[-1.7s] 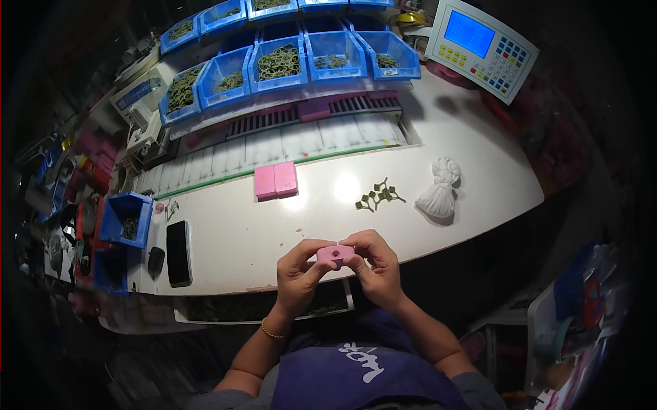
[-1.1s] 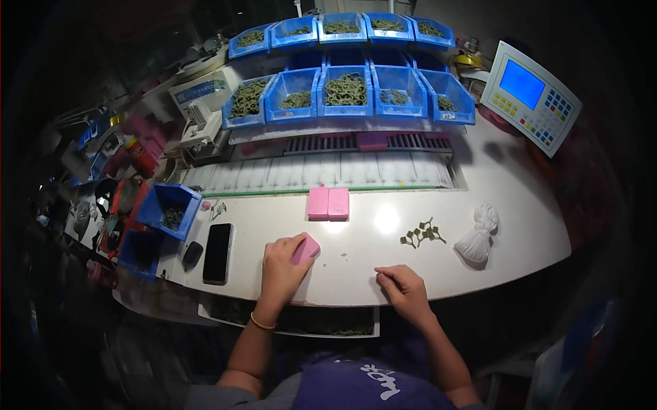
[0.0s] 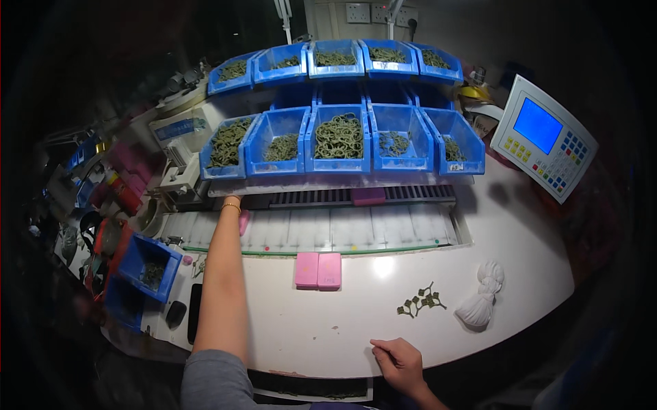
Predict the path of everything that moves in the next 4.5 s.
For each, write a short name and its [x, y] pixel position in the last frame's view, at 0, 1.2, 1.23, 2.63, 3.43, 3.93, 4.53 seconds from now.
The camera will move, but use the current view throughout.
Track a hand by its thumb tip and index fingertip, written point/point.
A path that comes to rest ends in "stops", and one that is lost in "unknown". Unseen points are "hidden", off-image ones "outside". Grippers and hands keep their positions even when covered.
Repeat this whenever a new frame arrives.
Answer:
pink rubber mold: [330, 271] [356, 309] [357, 310] [316, 309] stops
green forked wax piece: [435, 300] [435, 300] [435, 300] [396, 373] [397, 382] [396, 387] [395, 389]
left hand: [247, 167]/[234, 163] [365, 302]/[354, 269] [367, 310]/[356, 275] [391, 365]/[395, 366] [381, 372]/[387, 373] [379, 370]/[382, 373] [339, 381]/[338, 374]
right hand: [375, 350]/[374, 343] [379, 345]/[375, 338] [382, 344]/[378, 336] [399, 358]/[393, 356] [395, 359]/[388, 360] [389, 361]/[384, 358] [418, 305]/[425, 304]

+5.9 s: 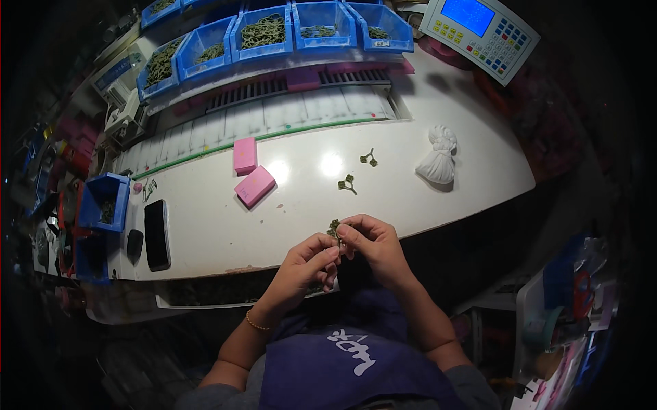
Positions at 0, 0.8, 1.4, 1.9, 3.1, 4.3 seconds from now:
green forked wax piece: [347, 184] [347, 184] [347, 184] [347, 184] [335, 237] hidden
left hand: [334, 249]/[339, 251] [331, 248]/[334, 253] [316, 238]/[317, 242] [305, 256]/[301, 257] [331, 250]/[339, 249] [322, 248]/[329, 252]
right hand: [342, 229]/[335, 230] [338, 240]/[334, 236] [337, 214]/[331, 210] [352, 198]/[357, 190] [336, 226]/[330, 229] [327, 244]/[324, 234]

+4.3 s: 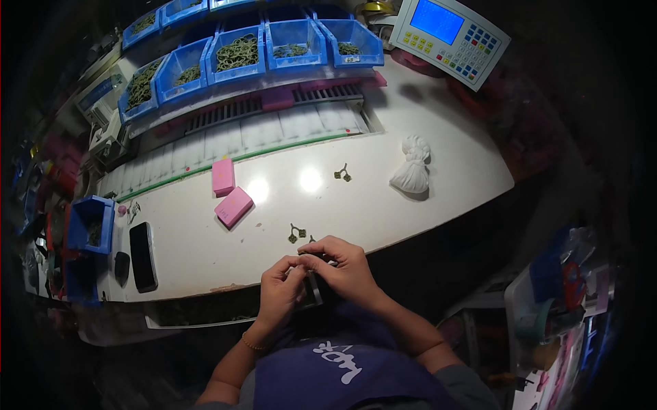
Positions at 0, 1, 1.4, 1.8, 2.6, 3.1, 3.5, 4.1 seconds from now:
green forked wax piece: [343, 173] [330, 184] [324, 188] [324, 196] [326, 217] [326, 220] [328, 224] [342, 225]
left hand: [302, 264]/[309, 267] [275, 286]/[271, 288] [317, 191]/[311, 187] [319, 207]/[312, 200] [316, 235]/[318, 236] [319, 237]/[318, 240] [320, 236]/[319, 241] [295, 281]/[291, 289]
right hand: [305, 259]/[302, 250] [321, 188]/[325, 182] [343, 190]/[343, 179] [328, 200]/[324, 191] [325, 226]/[321, 209] [323, 233]/[320, 213] [336, 224]/[323, 212] [350, 212]/[332, 207]

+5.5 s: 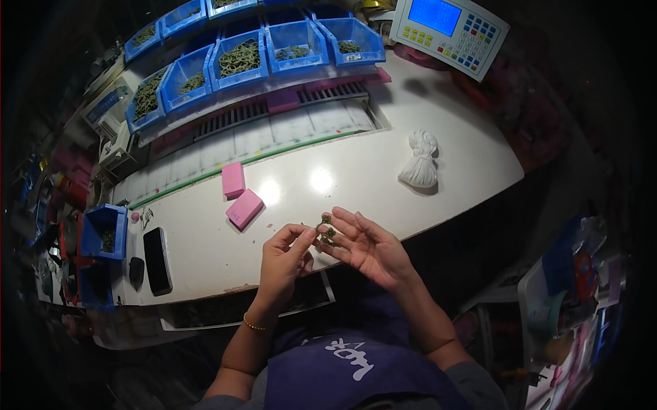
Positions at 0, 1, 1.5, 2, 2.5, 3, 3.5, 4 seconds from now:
green forked wax piece: hidden [304, 232] [287, 254] [270, 276] [163, 187] [142, 117] hidden hidden
green forked wax piece: hidden [309, 236] [290, 256] [271, 275] [162, 186] [141, 116] hidden hidden
green forked wax piece: hidden [315, 237] [294, 256] [273, 274] [165, 187] [143, 118] hidden hidden
green forked wax piece: [326, 232] [308, 230] [290, 252] [273, 274] [165, 187] [144, 118] hidden hidden
left hand: [310, 231]/[315, 236] [317, 279]/[337, 279] [312, 275]/[330, 272] [262, 260]/[280, 246] [151, 178]/[163, 159] [125, 117]/[140, 94] [137, 55]/[155, 62] [127, 78]/[142, 80]
right hand: [360, 214]/[330, 212] [311, 244]/[308, 221] [319, 303]/[311, 296] [362, 209]/[359, 202] stops

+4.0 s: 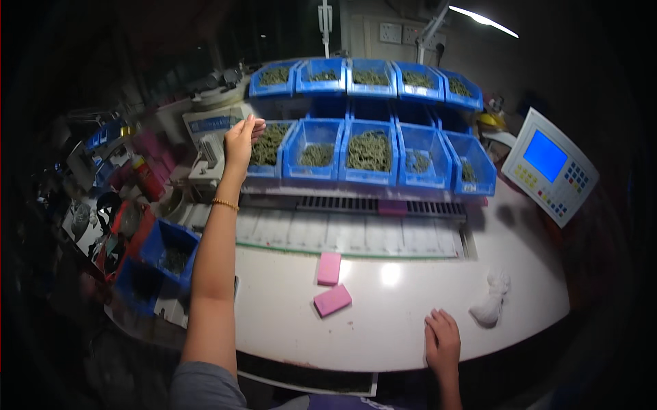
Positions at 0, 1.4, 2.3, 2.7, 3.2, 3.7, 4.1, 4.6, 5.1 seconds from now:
pink rubber mold: [333, 300] [371, 353] [378, 351] [375, 351] [371, 349] [379, 353] [389, 354] [384, 351] [380, 356]
green wax ring with stem: hidden hidden hidden hidden hidden [368, 350] [378, 352] [389, 354] [405, 338]
left hand: [247, 114]/[261, 122] [375, 362]/[371, 336] [373, 360]/[372, 337] [372, 346]/[371, 339] [360, 340]/[363, 325] [354, 339]/[359, 321] [388, 344]/[391, 335] [374, 334]/[383, 331] [362, 342]/[367, 334]
right hand: [429, 329]/[429, 321] [374, 360]/[378, 335] [384, 346]/[384, 322] [383, 347]/[385, 317] [380, 349]/[386, 316] [402, 352]/[406, 325] [390, 358]/[393, 350] [397, 352]/[395, 346] [396, 342]/[409, 324]

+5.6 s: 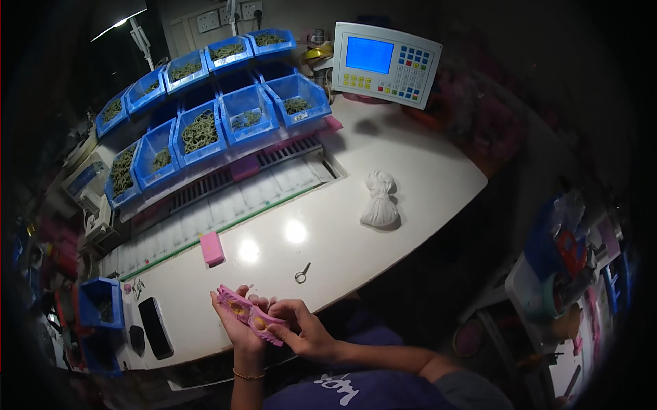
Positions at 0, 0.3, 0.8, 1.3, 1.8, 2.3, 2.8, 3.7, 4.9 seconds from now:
pink rubber mold: [250, 315] [269, 316] [245, 306] [257, 302] [269, 315] [256, 299] [278, 300] [238, 302] [165, 230]
white cloth powder pouch: [380, 203] [380, 203] [380, 203] [376, 196] [277, 281] [286, 308] [351, 238] stops
green wax ring with stem: [302, 276] [302, 276] [302, 276] [302, 276] [302, 276] [302, 276] [302, 276] [301, 276] [277, 293]
left hand: [210, 293]/[240, 289] [237, 311]/[257, 289] [214, 293]/[249, 280] [241, 281]/[271, 276] [249, 281]/[279, 279] [240, 277]/[267, 269] [264, 292]/[287, 283] [250, 310]/[234, 290] [282, 307]/[286, 299]
right hand: [272, 327]/[271, 307] [281, 320]/[282, 296] [284, 322]/[284, 304] [379, 198]/[378, 178] [312, 304]/[280, 298] [322, 324]/[293, 310] [295, 294]/[291, 273] [317, 269]/[310, 261] [288, 304]/[282, 309]

